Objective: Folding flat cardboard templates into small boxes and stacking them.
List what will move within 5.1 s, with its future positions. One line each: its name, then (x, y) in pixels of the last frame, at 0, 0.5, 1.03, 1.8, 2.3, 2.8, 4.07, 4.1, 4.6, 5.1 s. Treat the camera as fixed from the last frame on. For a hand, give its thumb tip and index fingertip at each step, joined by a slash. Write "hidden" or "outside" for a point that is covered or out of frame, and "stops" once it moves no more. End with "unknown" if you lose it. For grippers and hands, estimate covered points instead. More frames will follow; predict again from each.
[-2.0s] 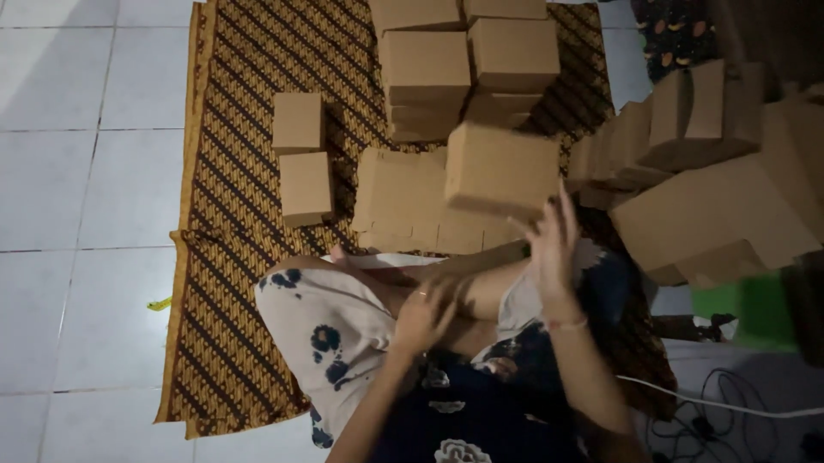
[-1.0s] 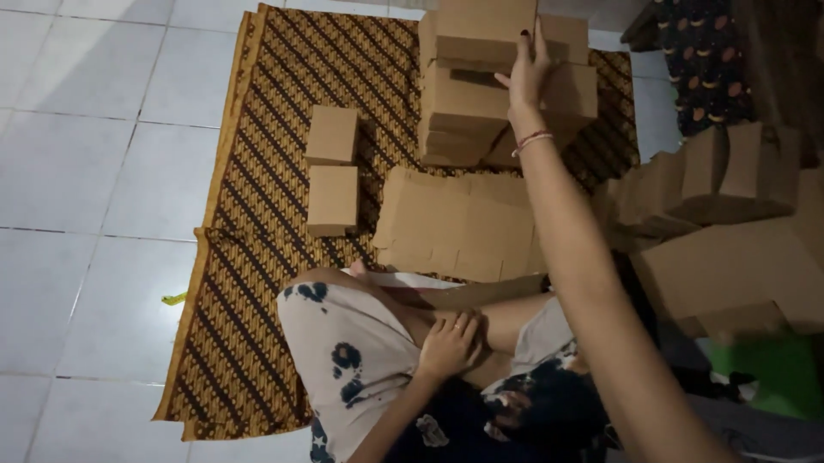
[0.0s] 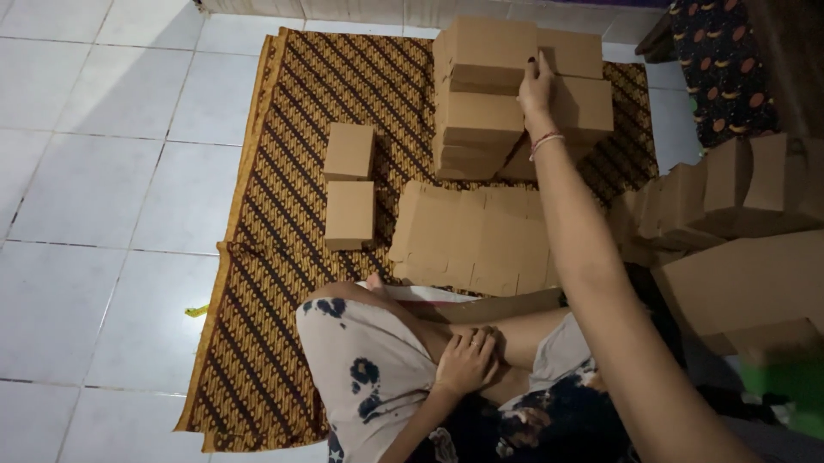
brown cardboard box template: (478, 239) (478, 239) (478, 239) (478, 239) (481, 238) (475, 238) (495, 226) (500, 225) (513, 275) (547, 304)
left hand: (496, 355)/(491, 329) (495, 357)/(492, 330) (495, 357)/(490, 331) (493, 360)/(491, 334) (492, 357)/(491, 331) (492, 355)/(489, 331) (491, 343)/(481, 313) (492, 338)/(478, 306) (522, 318)/(481, 259) (475, 339)/(504, 290)
right hand: (532, 61)/(539, 50) (532, 61)/(537, 49) (533, 86)/(558, 57) (514, 255)/(545, 254) (517, 256)/(559, 240) (525, 240)/(537, 243) (536, 229)/(536, 225) (538, 229)/(539, 223) (529, 289)/(505, 263) (585, 241)/(596, 212)

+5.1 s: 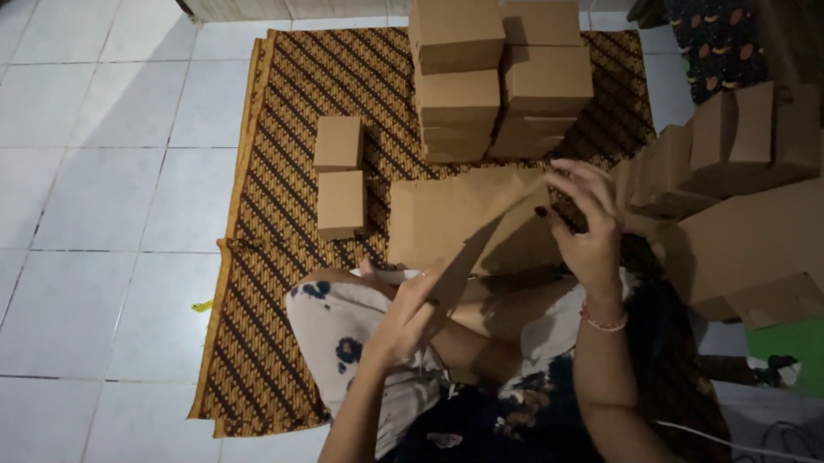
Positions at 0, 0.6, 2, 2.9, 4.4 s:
brown cardboard box template: (474, 251) (472, 246) (442, 249) (449, 217) (450, 217)
left hand: (432, 297)/(465, 252) (435, 262)/(419, 223) (433, 244)/(435, 257) (465, 241)/(468, 226) (478, 245)/(481, 221)
right hand: (542, 199)/(545, 168) (547, 200)/(550, 206) (496, 238)/(495, 235) (513, 217)/(512, 218) (506, 216)/(506, 216)

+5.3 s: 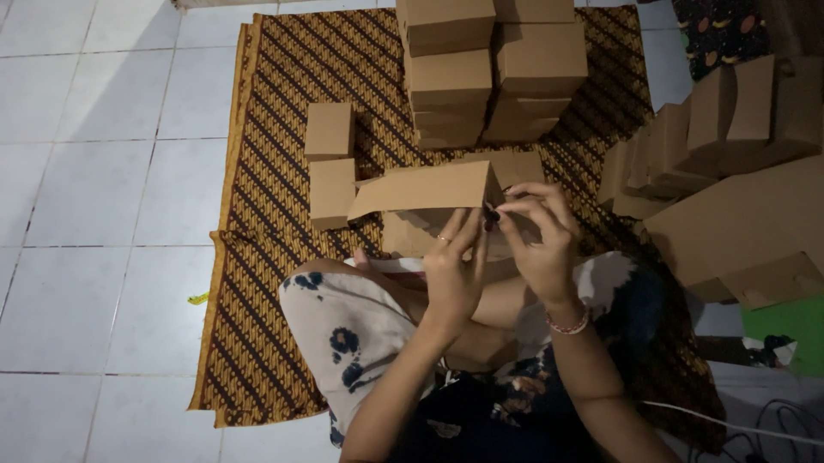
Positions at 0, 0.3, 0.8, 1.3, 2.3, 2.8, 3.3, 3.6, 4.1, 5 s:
brown cardboard box template: (447, 202) (446, 200) (442, 200) (463, 193) (478, 200) (464, 197) (468, 193) (471, 205) (475, 229) (461, 226)
left hand: (482, 229)/(479, 202) (484, 229)/(479, 201) (480, 234)/(474, 206) (391, 217)/(408, 211) (458, 235)/(453, 228) (502, 255)/(492, 260) (510, 252)/(500, 247) (518, 234)/(506, 227) (531, 221)/(512, 213) (510, 212)/(511, 214)
right hand: (497, 207)/(497, 208) (494, 209)/(493, 210) (498, 208)/(499, 210) (553, 180)/(549, 183) (581, 195)/(596, 164) (495, 238)/(499, 230) (507, 226)/(510, 228) (523, 204)/(525, 206) (544, 196)/(548, 197) (535, 200)/(539, 200)

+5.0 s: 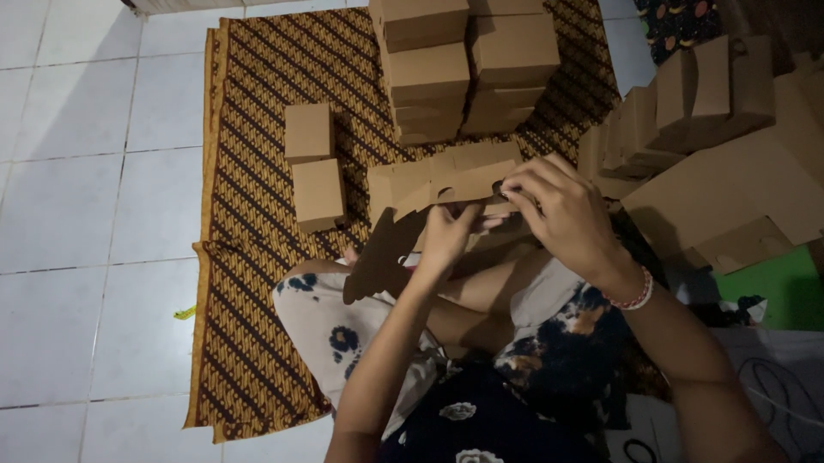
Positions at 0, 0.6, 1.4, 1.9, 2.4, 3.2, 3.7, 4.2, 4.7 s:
brown cardboard box template: (438, 221) (434, 221) (431, 225) (432, 219) (432, 216) (449, 235) (463, 233) (465, 223) (459, 218)
left hand: (485, 204)/(486, 206) (489, 198)/(489, 205) (483, 207)/(472, 183) (466, 198)/(469, 203) (473, 200)/(482, 203) (477, 206)/(489, 197) (414, 190)/(467, 201) (428, 205)/(438, 205) (440, 203)/(440, 192)
right hand: (507, 190)/(512, 189) (512, 190)/(512, 189) (512, 191)/(516, 188) (515, 194)/(517, 192) (509, 210)/(505, 187) (506, 192)/(500, 186) (512, 194)/(508, 195) (515, 194)/(513, 198) (517, 187)/(513, 188)

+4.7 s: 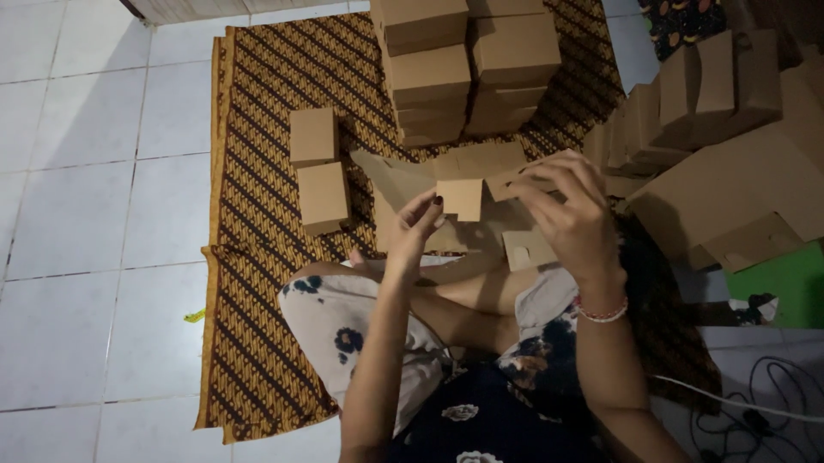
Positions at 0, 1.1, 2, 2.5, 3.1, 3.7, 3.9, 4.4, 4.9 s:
brown cardboard box template: (461, 216) (453, 204) (445, 217) (443, 218) (442, 216) (441, 217) (444, 216) (443, 214) (441, 205)
left hand: (441, 201)/(442, 190) (469, 215)/(460, 212) (464, 218)/(472, 205) (463, 224)/(467, 206) (469, 230)/(457, 210) (460, 236)/(457, 215) (462, 242)/(470, 219) (459, 232)/(465, 218) (459, 206)/(462, 204)
right hand: (518, 184)/(513, 185) (494, 180)/(490, 180) (482, 186)/(480, 184) (480, 187)/(480, 186) (480, 189)/(480, 188) (481, 190)/(475, 186) (484, 191)/(478, 190) (481, 194)/(479, 195) (471, 206)/(470, 206)

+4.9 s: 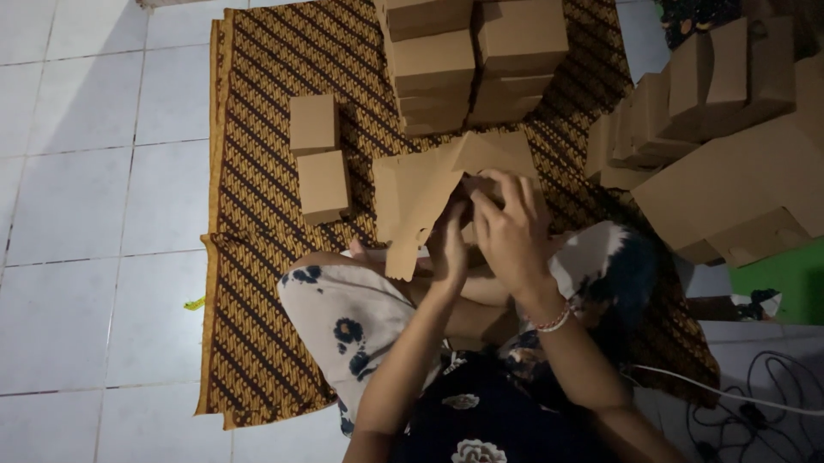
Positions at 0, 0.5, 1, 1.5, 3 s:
brown cardboard box template: (444, 197) (436, 203) (447, 219) (459, 214) (460, 215)
left hand: (462, 198)/(465, 196) (465, 224)/(461, 206) (479, 224)/(468, 239) (470, 209)/(480, 217) (452, 201)/(448, 196)
right hand: (475, 198)/(474, 198) (461, 221)/(451, 203) (467, 205)/(465, 205) (498, 180)/(494, 178) (497, 175)/(499, 177)

